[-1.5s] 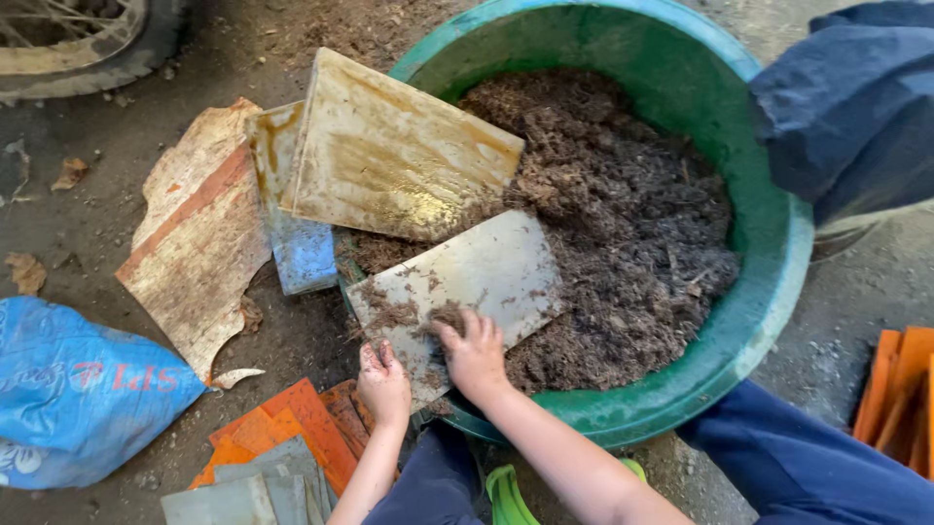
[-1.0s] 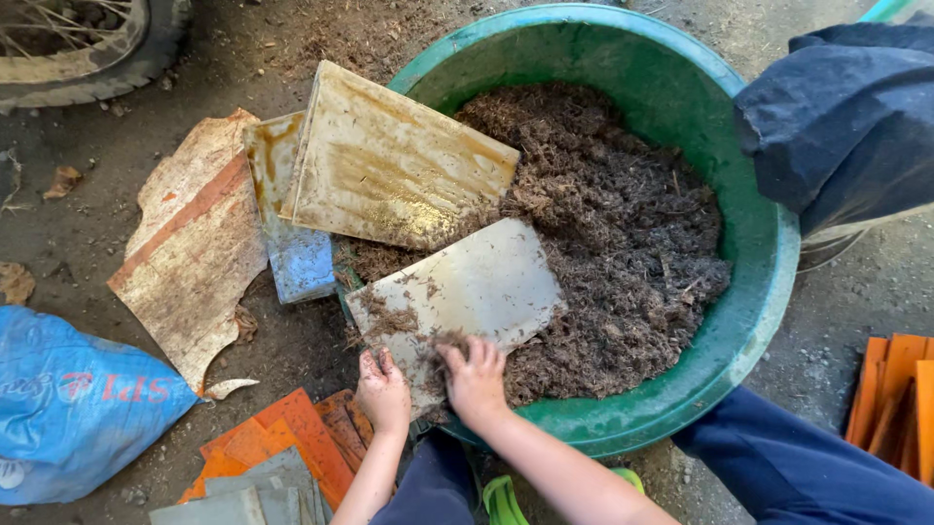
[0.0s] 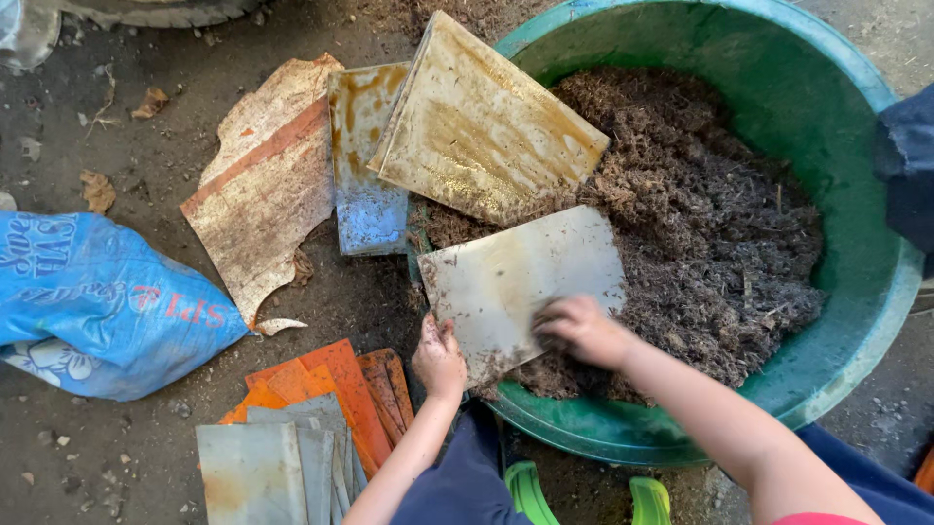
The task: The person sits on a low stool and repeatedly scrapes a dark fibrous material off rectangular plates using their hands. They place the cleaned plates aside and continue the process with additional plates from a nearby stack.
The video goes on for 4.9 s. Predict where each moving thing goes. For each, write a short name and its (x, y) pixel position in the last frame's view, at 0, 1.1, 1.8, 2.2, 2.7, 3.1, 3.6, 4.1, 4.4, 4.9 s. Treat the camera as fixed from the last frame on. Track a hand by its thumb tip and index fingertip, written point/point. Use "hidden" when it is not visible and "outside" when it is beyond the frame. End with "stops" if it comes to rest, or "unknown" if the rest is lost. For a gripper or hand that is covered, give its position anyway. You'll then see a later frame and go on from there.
grey rectangular metal plate: (522, 295) (569, 116) (446, 112) (392, 170) (130, 341) (244, 421) (237, 418) stops
grease-streaked rectangular metal plate: (486, 128) (486, 128) (486, 128) (486, 128) (486, 128) (486, 128) (486, 128) (486, 128) (486, 128) (497, 153)
left hand: (446, 324)/(433, 315) (613, 213)/(645, 151) (332, 212)/(348, 174) (240, 274)/(245, 233) outside outside (273, 249)/(252, 229) (365, 142)/(369, 126) (368, 141)/(366, 133) (442, 124)/(409, 114)
right hand: (556, 342)/(538, 332) (752, 318)/(743, 277) (740, 260)/(734, 219) (740, 259)/(732, 216) unknown

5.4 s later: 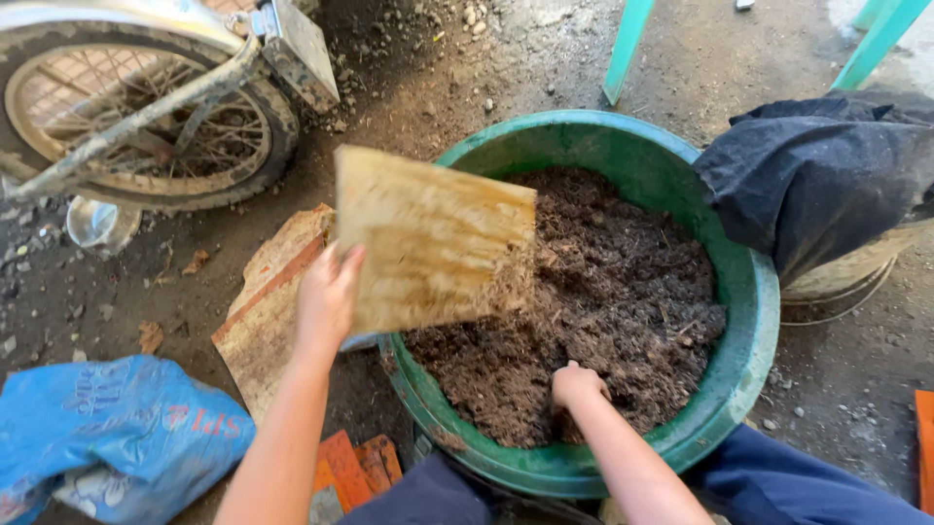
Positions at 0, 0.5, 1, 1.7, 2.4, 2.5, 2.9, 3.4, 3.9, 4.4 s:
grease-streaked rectangular metal plate: (435, 241) (400, 309) (426, 330) (499, 344) (499, 358) (500, 361) (497, 363) (507, 353) stops
handful of dark fibrous material: hidden hidden hidden (521, 328) (572, 300) (543, 319) (530, 287) (464, 338) (455, 299) (448, 336)
left hand: (361, 250)/(357, 241) (329, 364)/(330, 353) (369, 385)/(367, 372) (456, 380)/(433, 371) (454, 399)/(436, 383) (453, 398)/(436, 384) (449, 399)/(434, 385) (446, 400)/(430, 386) stops
right hand: (558, 402)/(558, 383) (531, 332)/(552, 292) (574, 416)/(567, 368) (504, 353)/(532, 308) (568, 308)/(576, 281) (533, 327)/(538, 308) (533, 297)/(533, 277) (480, 337)/(475, 325) (478, 304)/(469, 288) (461, 351)/(465, 333)

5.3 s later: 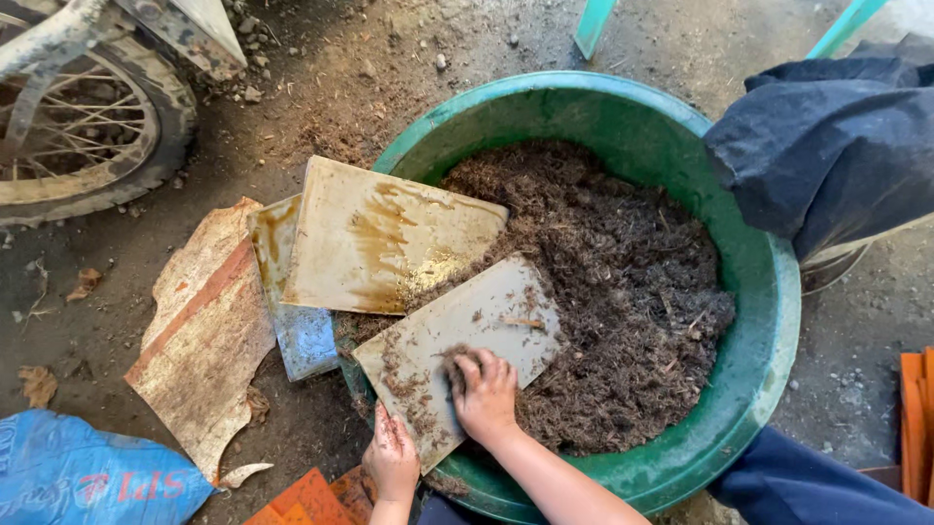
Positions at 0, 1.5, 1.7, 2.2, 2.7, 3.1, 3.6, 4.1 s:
grease-streaked rectangular metal plate: (460, 357) (473, 359) (481, 349) (486, 345) (483, 341) (494, 345) (485, 345) (479, 346)
handful of dark fibrous material: (458, 362) (486, 293) (412, 332) (402, 340) (402, 316) (484, 396) (436, 396) (506, 352)
left hand: (399, 418)/(381, 401) (412, 415)/(397, 401) (415, 408)/(401, 394) (421, 403)/(405, 389) (395, 397)/(398, 378) (392, 406)/(412, 379) (364, 421)/(401, 379) (391, 410)/(396, 376)
right hand: (470, 368)/(466, 345) (489, 300)/(487, 275) (428, 341)/(416, 323) (424, 349)/(400, 341) (413, 324)/(398, 311) (495, 391)/(480, 384) (436, 430)/(427, 395) (504, 371)/(501, 341)

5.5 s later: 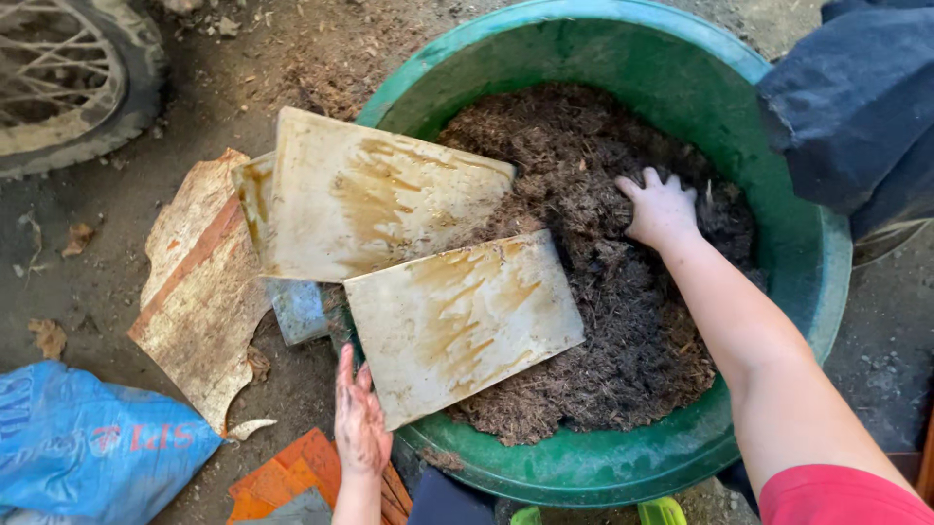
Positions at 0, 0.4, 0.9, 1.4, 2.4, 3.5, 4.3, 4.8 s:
grease-streaked rectangular metal plate: (464, 324) (486, 323) (481, 327) (481, 332) (462, 331) (479, 323) stops
handful of dark fibrous material: (620, 211) (580, 224) (469, 282) (435, 293) (549, 274) (594, 287) (576, 259) (490, 301)
left hand: (363, 384)/(355, 350) (412, 360)/(419, 340) (420, 372)/(405, 354) (413, 377)/(405, 358) (405, 376)/(390, 358) (421, 366)/(413, 344) (419, 370)/(406, 352) (418, 374)/(412, 356)
right hand: (631, 236)/(620, 182) (574, 251)/(569, 211) (473, 288)/(470, 270) (439, 306)/(446, 277) (550, 287)/(554, 259) (587, 321)/(595, 267) (564, 277)/(563, 244) (496, 313)/(495, 279)

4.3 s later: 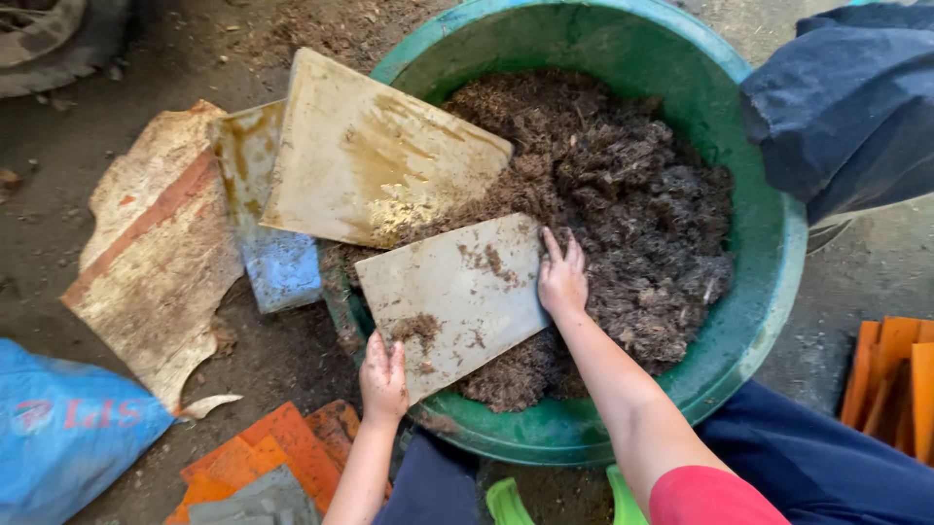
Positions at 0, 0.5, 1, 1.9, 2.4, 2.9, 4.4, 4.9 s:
grease-streaked rectangular metal plate: (452, 303) (458, 307) (470, 298) (483, 277) (482, 287) (468, 291) (460, 279) (405, 143)
handful of dark fibrous material: (555, 244) (476, 276) (465, 229) (495, 233) (471, 306) (540, 276) hidden hidden
left hand: (398, 344)/(384, 328) (397, 349)/(389, 332) (400, 331)/(389, 313) (411, 305)/(414, 280) (375, 319)/(406, 286) (368, 330)/(392, 288) (413, 294)/(390, 284) (383, 185)/(352, 145)
right hand: (542, 260)/(544, 229) (482, 288)/(481, 256) (461, 237)/(474, 214) (484, 242)/(486, 222) (467, 326)/(460, 304) (519, 285)/(521, 278) (567, 289)/(569, 274) (539, 318)/(545, 297)

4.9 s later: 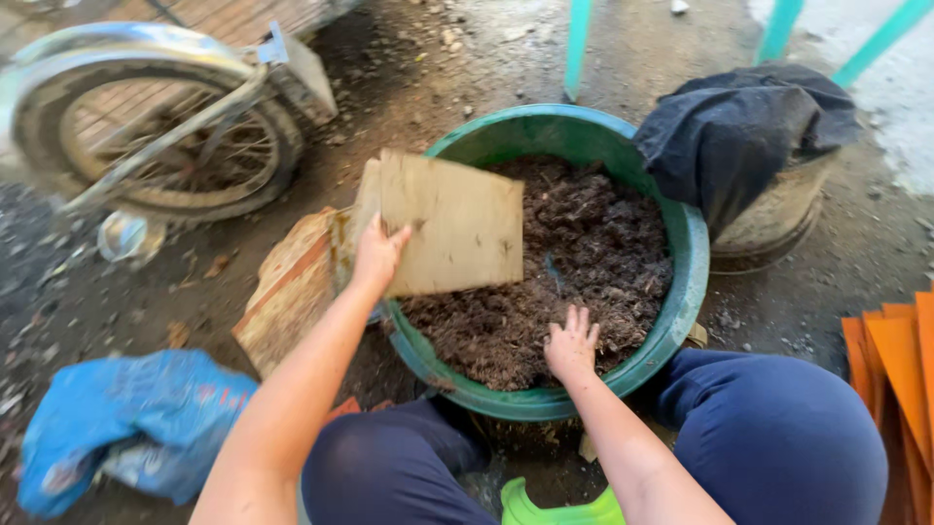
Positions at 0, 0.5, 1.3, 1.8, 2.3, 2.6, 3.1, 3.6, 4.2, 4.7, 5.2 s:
grease-streaked rectangular metal plate: (450, 226) (379, 247) (198, 452) (275, 511) stops
grease-stained rectangular metal plate: (368, 197) (368, 197) (368, 197) (368, 197) (368, 197) (368, 197) (368, 197) (421, 204) (439, 232) (458, 297) (457, 296)
left hand: (412, 229)/(397, 211) (333, 241)/(318, 219) outside outside (348, 246)/(340, 237) (363, 238)/(354, 239) (372, 233)/(348, 227) (382, 226)/(368, 225) (390, 264)/(381, 262) (431, 334)/(414, 326) (432, 343)/(418, 330)
right hand: (543, 337)/(550, 322) (547, 333)/(559, 314) (547, 331)/(552, 311) (529, 331)/(534, 311) (543, 386)/(532, 342) (552, 377)/(536, 353) (552, 377)/(536, 354) (550, 379)/(534, 355) (550, 384)/(539, 354) (557, 382)/(559, 362) (442, 350)/(455, 308)

